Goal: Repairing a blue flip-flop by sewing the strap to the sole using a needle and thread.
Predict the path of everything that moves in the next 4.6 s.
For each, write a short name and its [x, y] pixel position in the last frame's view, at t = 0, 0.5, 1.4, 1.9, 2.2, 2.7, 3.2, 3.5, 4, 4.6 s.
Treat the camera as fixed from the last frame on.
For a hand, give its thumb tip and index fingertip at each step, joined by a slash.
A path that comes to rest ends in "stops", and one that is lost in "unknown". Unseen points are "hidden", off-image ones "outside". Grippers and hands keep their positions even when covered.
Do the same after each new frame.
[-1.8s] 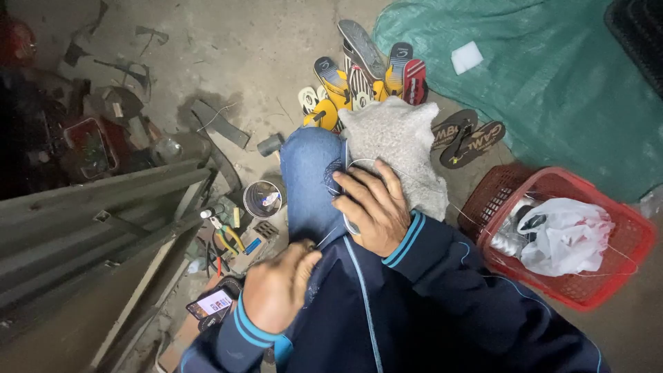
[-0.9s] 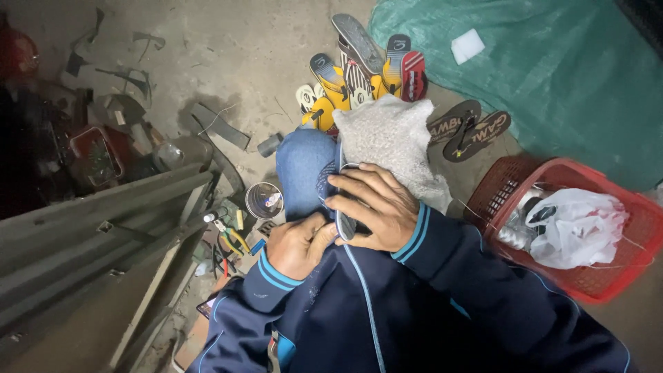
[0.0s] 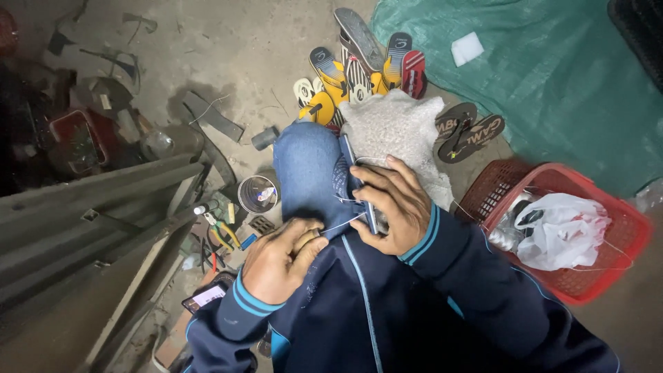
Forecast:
blue flip-flop: [351, 182] [349, 185] [361, 186] [361, 185] [360, 183] [368, 180] [369, 181] [368, 178] [354, 186] [341, 188]
sewing awl with wooden handle: [322, 232] [330, 238] [346, 243] [334, 238] [341, 233] [358, 220] [361, 219] [358, 218] [322, 229] [301, 232]
left hand: [324, 242]/[319, 227] [339, 244]/[328, 229] [351, 251]/[345, 240] [343, 244]/[334, 229] [337, 245]/[352, 224] [358, 223]/[378, 210] [363, 217]/[389, 208] [353, 221]/[377, 211] [338, 225]/[337, 233] [321, 221]/[299, 244]
right hand: [349, 218]/[356, 194] [359, 226]/[360, 207] [364, 230]/[377, 201] [366, 239]/[373, 203] [364, 239]/[398, 211] [388, 211]/[403, 224] [394, 216]/[401, 210] [384, 219]/[394, 212] [350, 233]/[370, 224] [327, 238]/[350, 228]

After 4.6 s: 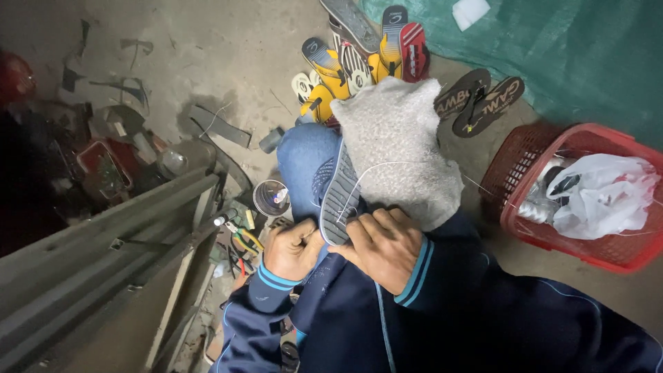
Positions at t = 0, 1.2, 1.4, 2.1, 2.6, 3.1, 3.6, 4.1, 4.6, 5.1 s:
blue flip-flop: [339, 192] [370, 181] [369, 178] [345, 193] [351, 193] [345, 192] stops
sewing awl with wooden handle: [307, 239] [360, 220] [364, 220] [313, 236] [327, 231] [325, 234] [323, 237] [322, 241] hidden hidden
white sewing thread: [371, 168] [371, 168] [370, 179] [366, 220] [385, 210] [392, 210] [389, 191] [387, 227] [383, 221] [369, 219]
left hand: [325, 226]/[307, 251] [359, 229]/[386, 214] [363, 222]/[390, 211] [326, 229]/[333, 233] [344, 224]/[345, 228] [346, 228]/[343, 230] [340, 231]/[342, 231] [336, 228]/[340, 231] [346, 228]/[343, 236] [344, 226]/[339, 230]
right hand: [332, 244]/[353, 231] [388, 211]/[408, 214] [388, 213]/[405, 212] [369, 219]/[380, 214] [418, 201]/[401, 202] [442, 168]/[446, 183] [431, 189]/[446, 170] [418, 245]/[420, 241] [412, 228]/[403, 221] [385, 225]/[373, 198]

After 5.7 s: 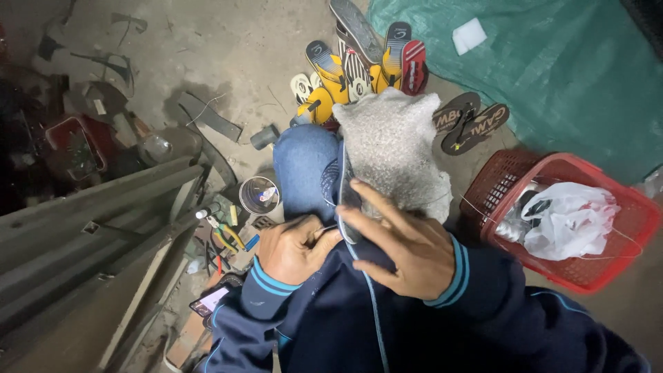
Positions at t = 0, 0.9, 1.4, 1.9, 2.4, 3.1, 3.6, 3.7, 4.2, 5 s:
blue flip-flop: [341, 186] [347, 190] [343, 188] [342, 184] [338, 195] [341, 193] [341, 193] [341, 193] [342, 199] [345, 200]
sewing awl with wooden handle: [320, 232] [322, 248] [341, 230] [338, 229] [265, 263] [291, 242] [332, 226] [335, 225] [326, 302] [297, 276]
white sewing thread: [329, 201] [329, 201] [332, 208] [329, 211] [310, 237] [322, 253] [377, 212] [374, 209] [330, 281] [324, 251]
left hand: [342, 232]/[310, 246] [322, 258]/[321, 245] [353, 232]/[356, 222] [352, 226]/[332, 242] [284, 259]/[267, 267] [312, 239]/[304, 253] [349, 218]/[352, 210] [351, 216]/[356, 210] [346, 295]/[322, 317] [308, 251]/[294, 273]
right hand: [354, 262]/[343, 210] [363, 241]/[361, 209] [361, 248]/[349, 216] [358, 253]/[345, 215] [359, 257]/[335, 197] [438, 272]/[418, 258] [363, 246]/[386, 183] [362, 238]/[382, 182] [345, 242]/[359, 207] [365, 261]/[404, 253]

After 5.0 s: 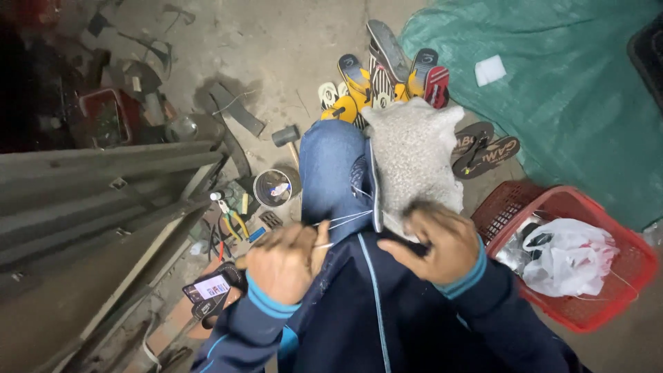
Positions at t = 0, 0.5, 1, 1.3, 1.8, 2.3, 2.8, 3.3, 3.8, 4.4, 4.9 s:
blue flip-flop: [369, 184] [367, 180] [366, 180] [366, 180] [366, 180] [382, 180] [394, 179] [401, 185] [408, 177] [402, 173] [400, 173]
sewing awl with wooden handle: [314, 248] [345, 214] [322, 225] [332, 233] [329, 232] [358, 250] [385, 262] [391, 258] [408, 250] [369, 235] [406, 218]
white sewing thread: [350, 218] [473, 202] [349, 195] [351, 204] [363, 202] [419, 220] [453, 207] [445, 209] hidden hidden hidden
left hand: [329, 226]/[310, 246] [351, 193]/[361, 190] [334, 208]/[341, 206] [339, 225]/[351, 222] [347, 230]/[354, 226] [381, 238]/[386, 233] [409, 238]/[411, 232] [402, 239]/[416, 235] [425, 235]/[435, 229] [380, 232]/[384, 230] [394, 233]/[412, 207]
right hand: [380, 243]/[418, 240] [481, 208]/[496, 194] [383, 219]/[387, 188] [394, 210]/[377, 194] [444, 219]/[452, 251] [523, 197]/[492, 224] [442, 211]/[449, 190] [453, 213]/[493, 238] [430, 209]/[445, 171] [446, 177]/[446, 166] [448, 177]/[443, 159]

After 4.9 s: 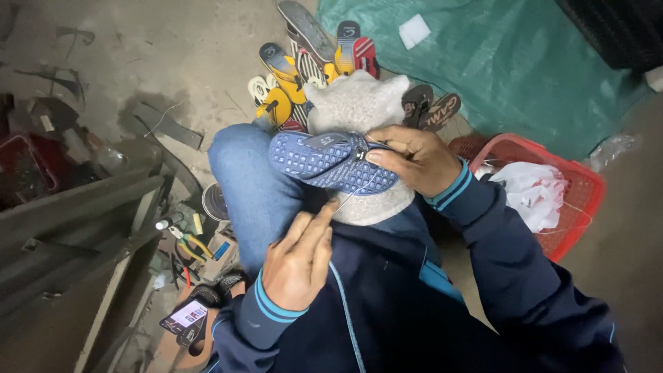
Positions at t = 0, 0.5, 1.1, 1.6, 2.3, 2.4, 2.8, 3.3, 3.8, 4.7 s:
blue flip-flop: [334, 162] [331, 166] [318, 172] [326, 177] [322, 179] [320, 181] [288, 201] [292, 197] [305, 191] [308, 197]
sewing awl with wooden handle: [331, 213] [335, 206] [310, 218] [312, 221] [321, 218] [316, 218] [248, 235] [251, 234] [288, 225] [279, 236]
left hand: [323, 232]/[334, 201] [346, 214]/[358, 189] [312, 228]/[327, 199] [311, 229]/[325, 199] [327, 218]/[337, 198] [334, 211]/[342, 199] [267, 224]/[270, 223] [271, 223]/[276, 218] [294, 223]/[293, 214] [298, 224]/[289, 240]
right hand: [372, 158]/[366, 140] [378, 161]/[370, 142] [330, 186]/[333, 162] [327, 214]/[363, 180] [359, 205]/[360, 210] [360, 205]/[360, 214] [322, 232]/[333, 208] [334, 215]/[341, 213] [356, 235]/[353, 232] [328, 213]/[310, 183]

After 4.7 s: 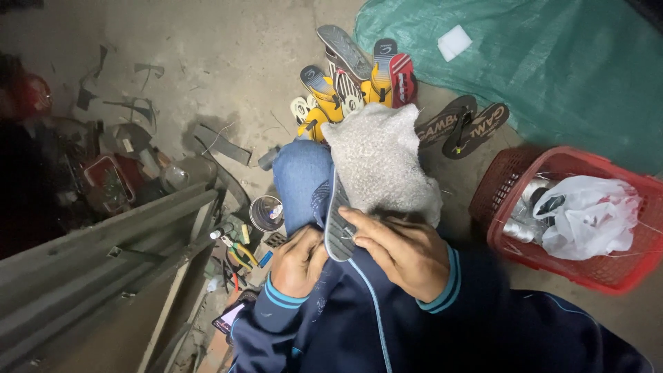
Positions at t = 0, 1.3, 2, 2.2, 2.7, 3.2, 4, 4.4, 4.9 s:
blue flip-flop: [336, 216] [331, 213] [331, 213] [331, 213] [331, 213] [368, 199] stops
sewing awl with wooden handle: [312, 250] [257, 285] [285, 269] [302, 251] [296, 264] [333, 255] [343, 241] [352, 241] [352, 237]
white sewing thread: hidden [307, 244] [429, 285] [307, 248] [313, 251] [349, 235] [370, 216] [377, 214] [458, 189]
left hand: [329, 239]/[321, 254] [278, 276]/[254, 296] [307, 256]/[297, 275] [324, 244]/[309, 218] [302, 257]/[310, 261] [353, 239]/[346, 259] [359, 227]/[365, 213] [366, 218]/[371, 217] [369, 221]/[372, 215]
right hand: [353, 233]/[335, 205] [374, 266]/[361, 226] [460, 316]/[440, 328] [351, 263]/[345, 243] [331, 279]/[329, 213] [389, 225]/[382, 189] [389, 219]/[382, 193] [388, 223]/[385, 196] [533, 166]/[546, 195]

